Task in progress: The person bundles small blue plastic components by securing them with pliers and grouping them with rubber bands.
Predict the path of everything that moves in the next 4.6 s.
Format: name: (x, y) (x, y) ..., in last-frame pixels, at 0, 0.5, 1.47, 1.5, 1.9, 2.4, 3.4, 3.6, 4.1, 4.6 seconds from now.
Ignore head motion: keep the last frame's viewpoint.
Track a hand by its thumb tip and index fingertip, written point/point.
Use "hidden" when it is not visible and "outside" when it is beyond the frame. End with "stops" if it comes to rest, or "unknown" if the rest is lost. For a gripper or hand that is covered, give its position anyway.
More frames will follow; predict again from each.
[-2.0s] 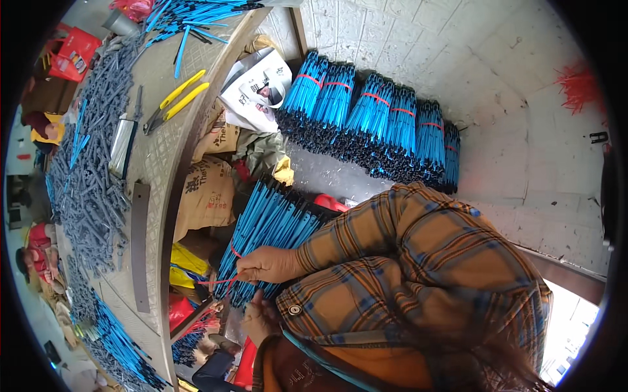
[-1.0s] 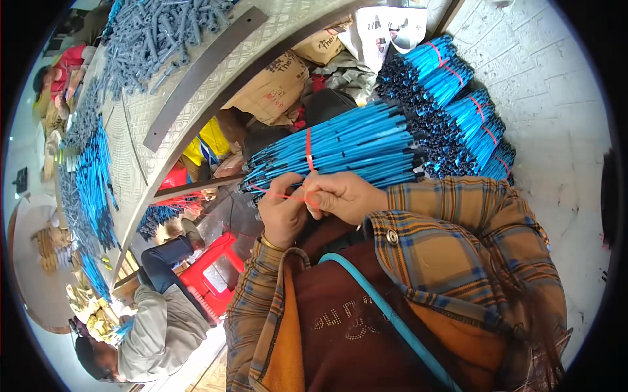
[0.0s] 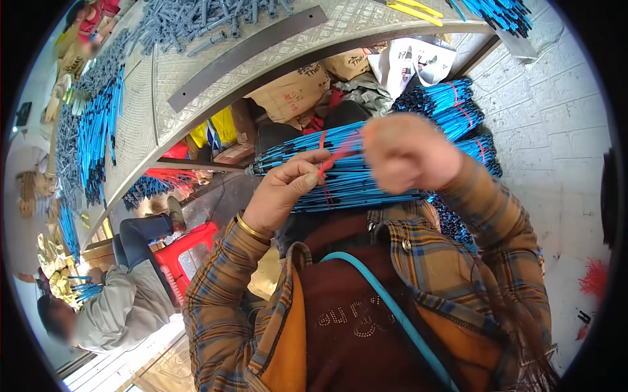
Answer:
large bundle of blue plastic ribs: (339, 171) (344, 156) (331, 151) (330, 152) (348, 178) (314, 199) (342, 143) (341, 141) (337, 161) (336, 159)
red tying string: (332, 160) (334, 151) (327, 162) (327, 163) (342, 180) (295, 124) (302, 126) (310, 137) (330, 167) (320, 161)
left hand: (318, 178)/(324, 181) (318, 170)/(325, 171) (303, 199)/(305, 204) (304, 201)/(305, 206) (292, 211)/(294, 214) (283, 146)/(284, 149) (291, 144)/(294, 148) (296, 144)/(299, 147) (311, 156)/(318, 155) (307, 155)/(315, 160)
right hand: (381, 147)/(363, 159) (346, 169)/(355, 163) (307, 108)/(319, 104) (308, 111)/(320, 107) (317, 146)/(328, 148) (294, 190)/(314, 176) (285, 139)/(298, 148) (288, 136)/(300, 147) (295, 134)/(313, 135) (295, 132)/(307, 130)

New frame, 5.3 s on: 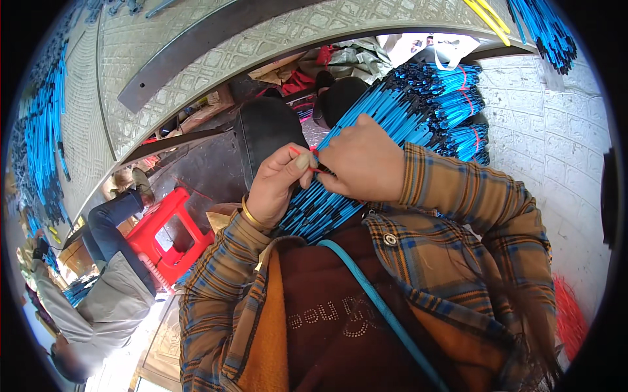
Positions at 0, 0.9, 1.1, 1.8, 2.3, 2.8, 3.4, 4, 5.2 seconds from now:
large bundle of blue plastic ribs: (353, 157) (357, 152) (359, 154) (360, 151) (359, 168) (363, 152) (365, 147) (356, 174) (354, 164)
red tying string: (315, 162) (326, 173) (333, 169) (344, 180) (354, 187) (350, 187) (339, 177) (349, 183) (343, 182)
left hand: (303, 155)/(313, 164) (317, 162)/(323, 166) (315, 157)/(312, 156) (338, 184)/(337, 182) (336, 187)/(338, 183) (336, 181)/(331, 181) (335, 188)/(329, 186) (326, 184)/(329, 181) (316, 192)/(319, 153)
right hand: (329, 175)/(340, 170) (349, 200)/(361, 196) (358, 210)/(366, 202) (361, 201)/(370, 195) (354, 169)/(355, 161) (362, 180)/(363, 173) (356, 206)/(357, 202) (349, 162)/(341, 153) (370, 193)/(343, 163)

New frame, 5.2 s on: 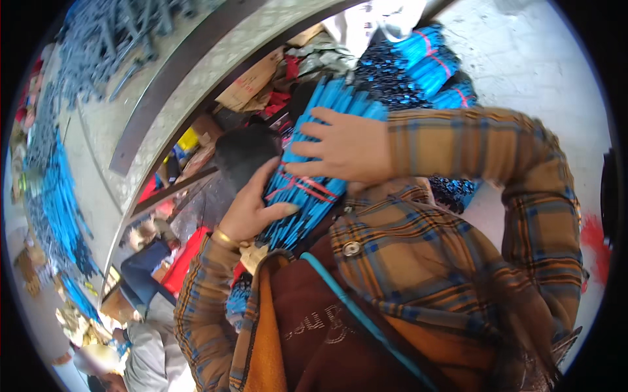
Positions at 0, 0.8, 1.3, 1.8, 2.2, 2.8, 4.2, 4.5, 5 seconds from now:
large bundle of blue plastic ribs: (319, 165) (516, 174) (467, 173) (475, 165) hidden hidden hidden hidden hidden
red tying string: (306, 185) (526, 159) (472, 169) hidden hidden hidden hidden hidden hidden
small bunch of blue ribs with black tips: hidden hidden hidden hidden hidden hidden (188, 102) (234, 163) (218, 149)
left hand: (286, 202)/(278, 166) (301, 109)/(307, 95) (311, 126)/(306, 118) (296, 142)/(290, 129) (258, 151)/(251, 145) (240, 163)/(236, 156) (103, 191)/(132, 145) (210, 171)/(245, 160) (225, 144)/(239, 117)
right hand: (337, 188)/(297, 168) (526, 170)/(520, 164) (456, 188)/(471, 188) (477, 147)/(488, 144) outside unknown

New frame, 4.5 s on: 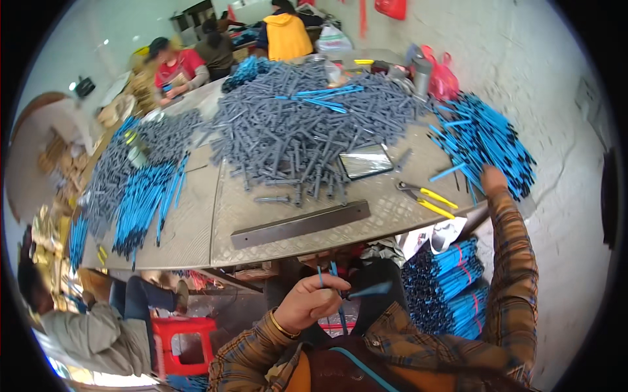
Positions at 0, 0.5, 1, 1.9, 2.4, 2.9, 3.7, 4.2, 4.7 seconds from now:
small bunch of blue ribs with black tips: (332, 289) (314, 280) (318, 274) (339, 262) (342, 260) (329, 264) (345, 280) (343, 277) (304, 271)
blue folding rib with black joints: hidden (440, 124) (499, 192) (412, 258) (382, 261) (371, 273) hidden hidden hidden
blue folding rib with black joints: hidden hidden hidden hidden hidden hidden hidden (466, 137) (356, 263)
left hand: (320, 286)/(336, 291) (321, 280)/(333, 271) (319, 265)/(329, 253) (321, 239)/(343, 238) (356, 253)/(354, 248) (336, 250)/(342, 249) (350, 297)/(359, 292) (352, 284)/(363, 274) (297, 268)/(311, 250)
right hand: (480, 171)/(481, 165) (473, 167)/(473, 167) (505, 201)/(506, 204) (431, 281)/(420, 293) (403, 280)/(396, 290) (395, 308)/(389, 289) (477, 164)/(475, 161) (472, 147)/(471, 149) (380, 282)/(383, 291)

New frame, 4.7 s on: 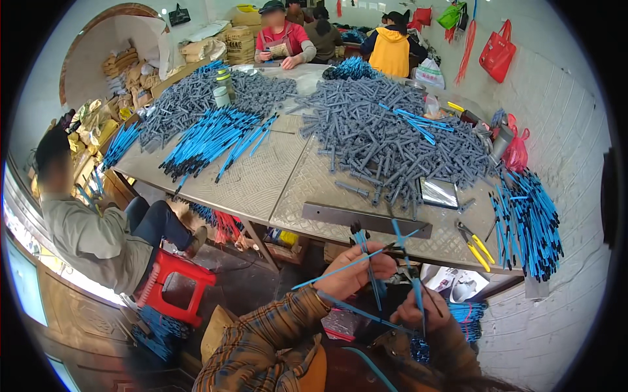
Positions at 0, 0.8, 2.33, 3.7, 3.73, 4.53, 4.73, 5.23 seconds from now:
small bunch of blue ribs with black tips: (369, 263) (370, 268) (379, 256) (378, 288) (376, 287) (349, 283) (351, 265) (354, 279)
blue folding rib with black joints: (410, 274) (396, 263) hidden hidden hidden hidden hidden hidden
blue folding rib with black joints: hidden hidden hidden hidden hidden (439, 199) (406, 218) (375, 275)
left hand: (367, 257)/(382, 247) (366, 245)/(367, 239) (380, 251)/(390, 244) (382, 284)/(390, 286) (380, 287)/(387, 289) (358, 279)/(370, 266) (354, 259)/(362, 244) (347, 260)/(362, 255)
right hand: (424, 298)/(420, 308) (431, 303)/(418, 293) (426, 306)/(422, 306) (512, 254)/(516, 247) (512, 253)/(516, 246) (473, 271)/(474, 276) (446, 289)/(446, 295) (397, 319)/(395, 331)

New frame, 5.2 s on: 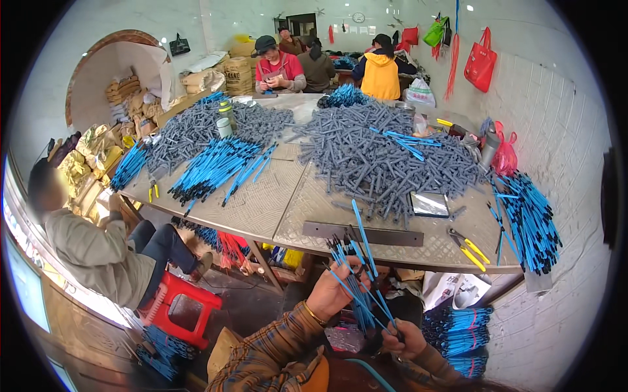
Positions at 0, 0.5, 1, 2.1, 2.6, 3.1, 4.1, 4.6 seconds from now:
small bunch of blue ribs with black tips: (353, 282) (348, 273) (342, 272) (359, 287) (356, 310) (358, 303) (369, 285) (361, 276)
blue folding rib with black joints: hidden hidden hidden hidden hidden (515, 248) (415, 291) (395, 299)
left hand: (345, 265)/(359, 260) (351, 268)/(357, 261) (344, 263)/(347, 259) (362, 285)/(369, 285) (362, 316)/(371, 312) (367, 311)/(377, 299) (366, 280)/(374, 276) (363, 271)/(365, 263)
right hand: (397, 321)/(396, 333) (383, 332)/(379, 328) (383, 327)/(389, 307) (428, 303)/(427, 295) (514, 259)/(515, 254) (516, 256)/(518, 257) (441, 322)/(434, 336) (409, 315)/(395, 320)

